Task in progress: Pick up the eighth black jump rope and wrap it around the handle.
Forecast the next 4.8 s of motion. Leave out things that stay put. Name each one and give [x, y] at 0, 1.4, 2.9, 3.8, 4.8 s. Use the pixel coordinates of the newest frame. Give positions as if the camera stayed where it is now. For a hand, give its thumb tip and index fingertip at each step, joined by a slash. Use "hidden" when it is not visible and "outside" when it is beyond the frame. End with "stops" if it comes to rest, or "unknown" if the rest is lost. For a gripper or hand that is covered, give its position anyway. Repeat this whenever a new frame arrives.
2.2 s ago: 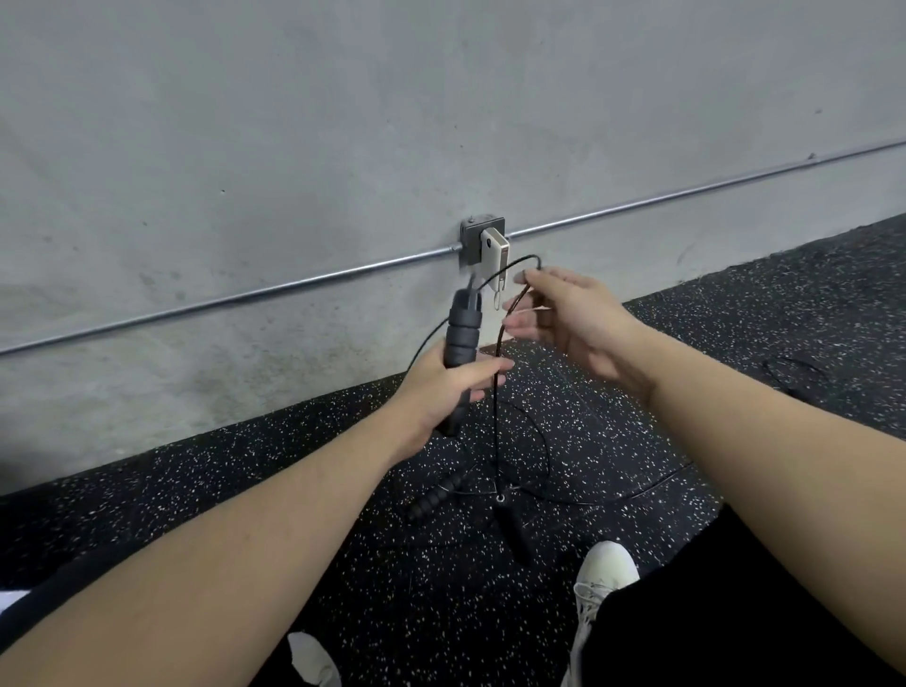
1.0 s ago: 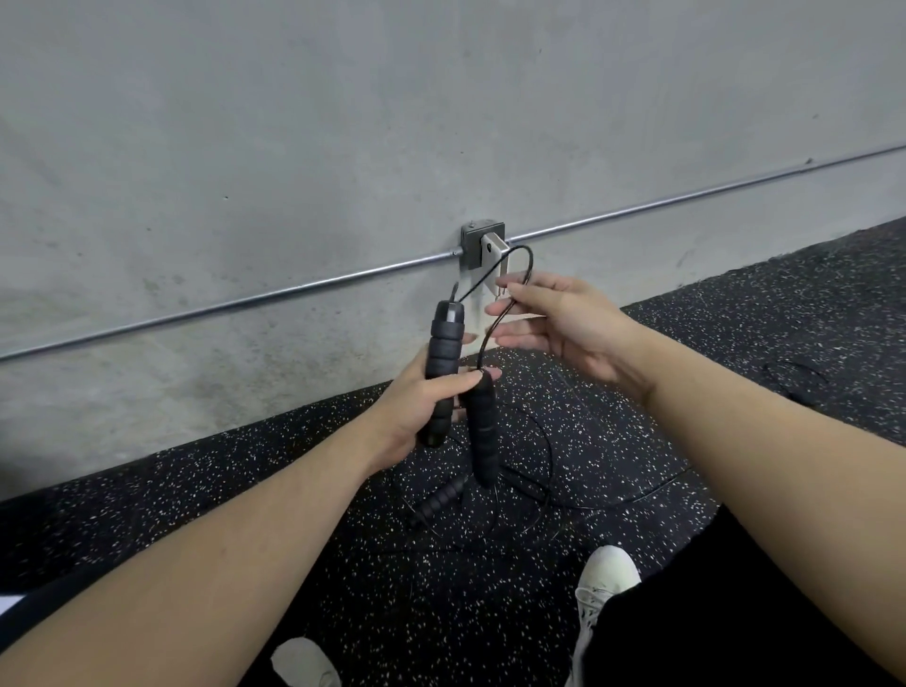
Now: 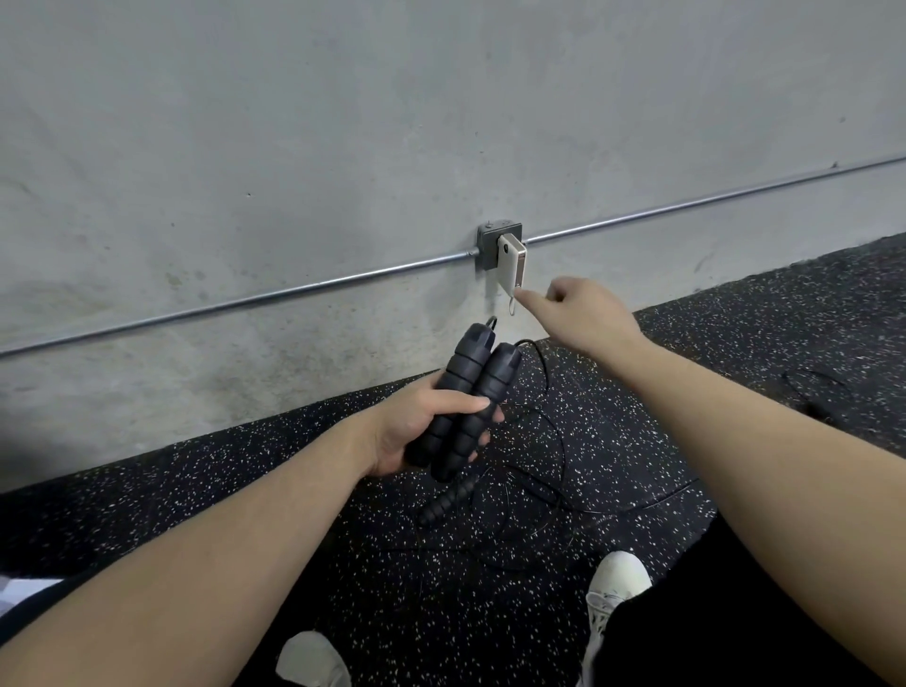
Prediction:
black jump rope with foam handles: [470, 391] [373, 311] [507, 443] [479, 433] [454, 292]
left hand: [491, 406]/[498, 389] [394, 304]/[385, 291] [483, 486]/[487, 431] [478, 429]/[459, 400] [451, 323]/[454, 322]
right hand: [519, 285]/[546, 320] [440, 368]/[414, 355] [475, 402]/[499, 390] [443, 381]/[468, 412] [451, 332]/[458, 355]

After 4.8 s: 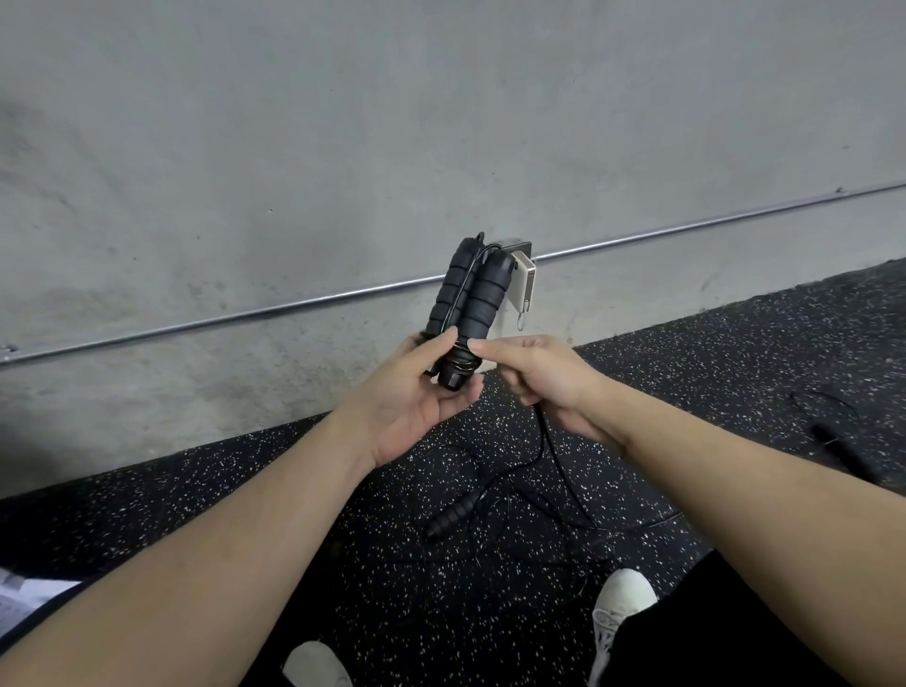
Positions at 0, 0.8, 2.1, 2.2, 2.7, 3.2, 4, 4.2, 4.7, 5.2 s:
black jump rope with foam handles: [470, 307] [421, 300] [512, 441] [503, 421] [468, 337] [485, 338] [419, 307] [424, 309] [502, 391] [525, 450]
left hand: [467, 337]/[468, 336] [400, 314]/[418, 325] [511, 416]/[494, 375] [497, 396]/[486, 380] [456, 354]/[450, 339] [464, 335]/[482, 357] [404, 311]/[418, 323] [407, 308]/[422, 323] [486, 387]/[488, 378] [523, 441]/[506, 369]
right hand: [467, 345]/[473, 368] [465, 371]/[447, 383] [482, 380]/[492, 387] [481, 371]/[491, 393] [483, 343]/[487, 369] [476, 355]/[500, 364] [487, 367]/[500, 403] [503, 362]/[514, 387] [524, 377]/[533, 386] [507, 392]/[521, 384]

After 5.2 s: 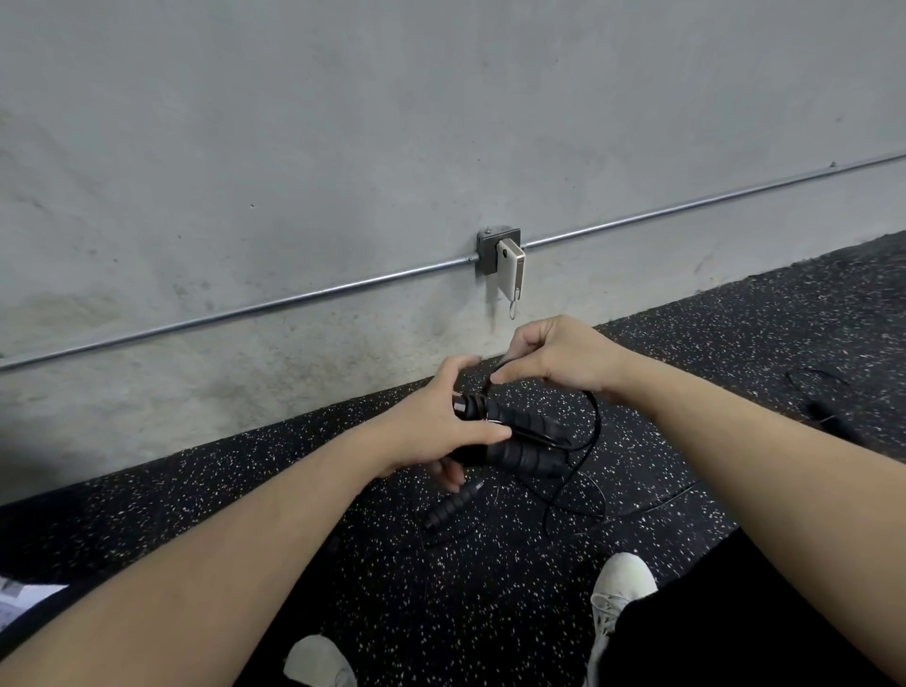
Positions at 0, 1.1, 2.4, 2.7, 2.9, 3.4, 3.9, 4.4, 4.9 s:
black jump rope with foam handles: [512, 439] [459, 352] [427, 313] [435, 316] [459, 363] [493, 439] [463, 363] [461, 363] [428, 335]
left hand: [509, 430]/[491, 358] [475, 365]/[457, 334] [411, 318]/[432, 331] [417, 320]/[445, 332] [443, 352]/[456, 367] [484, 433]/[478, 389] [467, 367]/[449, 355] [454, 330]/[482, 363] [425, 322]/[458, 336]
right hand: [493, 382]/[507, 373] [470, 347]/[497, 388] [489, 347]/[480, 375] [497, 359]/[513, 387] [500, 372]/[512, 387] [478, 395]/[490, 395] [483, 337]/[483, 378] [473, 358]/[493, 389] [501, 361]/[491, 381]

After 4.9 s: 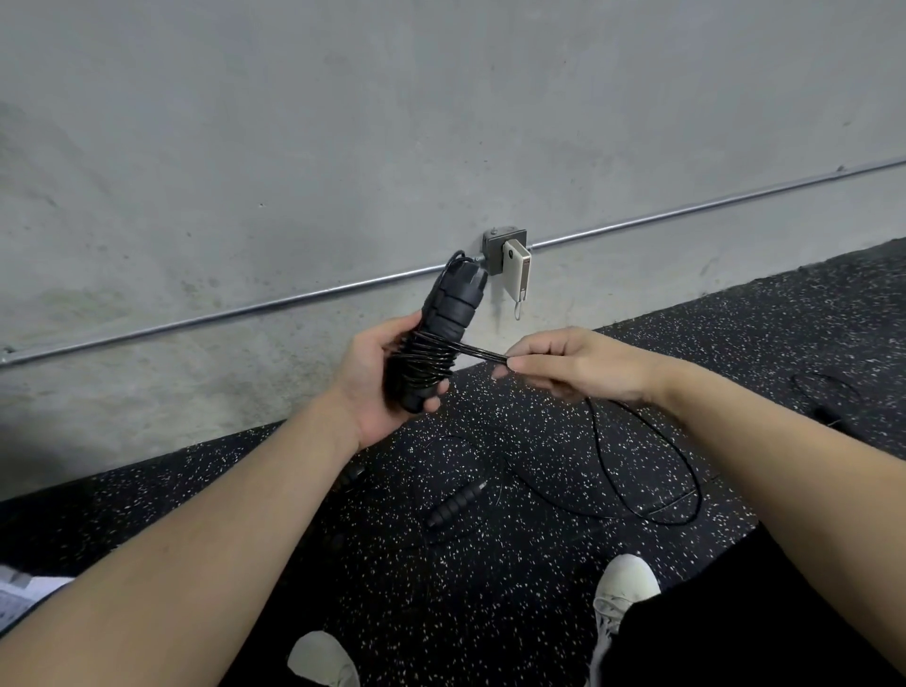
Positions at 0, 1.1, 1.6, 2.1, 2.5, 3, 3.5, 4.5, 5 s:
black jump rope with foam handles: [436, 334] [490, 411] [455, 376] [458, 352] [444, 348] [503, 443] [475, 403] [470, 376] [451, 355]
left hand: [433, 321]/[465, 335] [501, 424]/[495, 372] [466, 368]/[450, 360] [450, 323]/[475, 350] [435, 309]/[472, 350] [503, 432]/[522, 403] [497, 407]/[481, 381] [478, 343]/[471, 353] [454, 328]/[438, 329]
right hand: [509, 361]/[498, 380] [481, 385]/[481, 386] [487, 360]/[490, 384] [498, 346]/[507, 390] [520, 367]/[528, 396] [525, 408]/[533, 396] [491, 379]/[482, 383] [499, 363]/[476, 356] [539, 291]/[533, 295]

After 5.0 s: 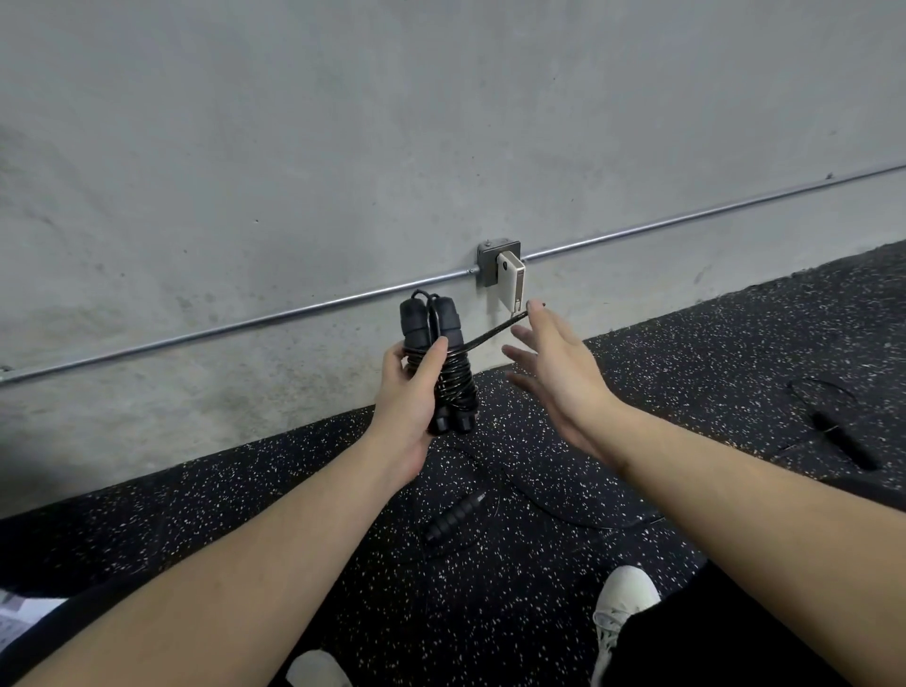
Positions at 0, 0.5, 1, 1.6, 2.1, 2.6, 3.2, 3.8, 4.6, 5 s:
black jump rope with foam handles: [444, 368] [456, 377] [455, 379] [464, 378] [458, 387] [462, 391] [468, 414] [461, 438] [359, 442] [348, 482]
left hand: [447, 342]/[431, 342] [448, 344]/[451, 348] [443, 348]/[444, 349] [465, 349]/[464, 346] [460, 358]/[459, 349] [467, 359]/[464, 356] [472, 392]/[474, 380] [477, 402]/[473, 406] [363, 440]/[352, 448] [371, 489]/[338, 494]
right hand: [530, 304]/[525, 308] [507, 307]/[521, 288] [482, 349]/[476, 330] [480, 350]/[475, 328] [474, 350]/[483, 342] [480, 352]/[481, 317] [493, 379]/[488, 371] [509, 361]/[510, 347] [439, 406]/[436, 402] [402, 454]/[402, 450]

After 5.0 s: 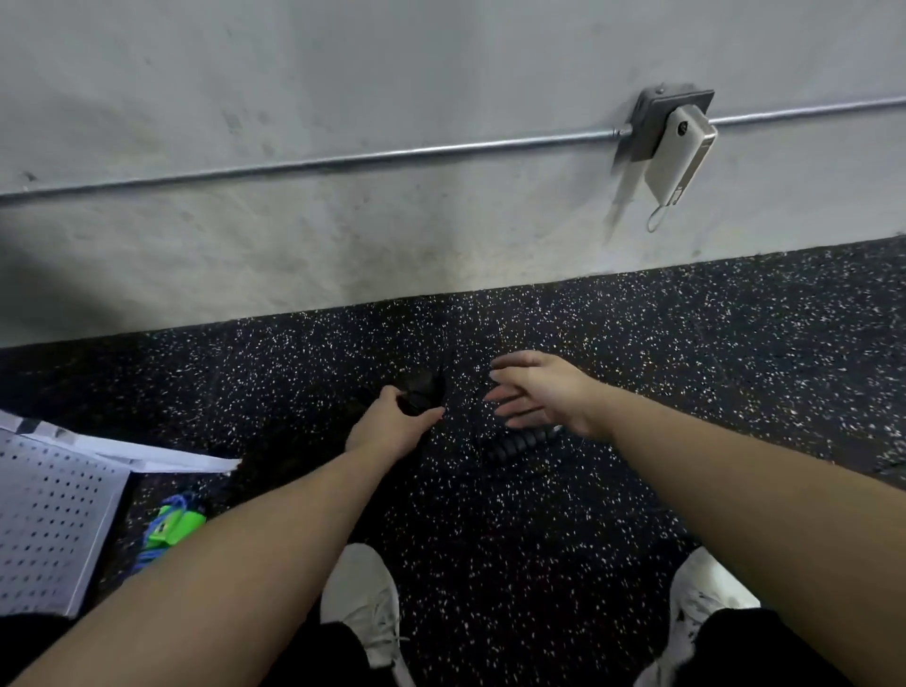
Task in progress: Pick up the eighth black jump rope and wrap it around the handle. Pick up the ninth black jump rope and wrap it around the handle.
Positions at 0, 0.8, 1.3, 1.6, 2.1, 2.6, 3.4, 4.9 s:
black jump rope with foam handles: [418, 390] [422, 429] hidden hidden hidden hidden hidden hidden
black jump rope with foam handles: [520, 443] [530, 429] [571, 409] [633, 405] [647, 400] [711, 417] [742, 359] [670, 263]
left hand: [445, 404]/[403, 399] [531, 440]/[519, 421] [574, 403]/[590, 375] [649, 429]/[657, 425] [651, 419]/[639, 420] [711, 445]/[686, 446] [749, 373]/[719, 396] [737, 272]/[717, 285]
right hand: [493, 376]/[490, 368] [595, 418]/[583, 414] [682, 490]/[686, 469] [707, 504]/[698, 503] [692, 439]/[693, 441] [718, 438]/[708, 439] [824, 418]/[819, 439] [770, 175]/[724, 192]

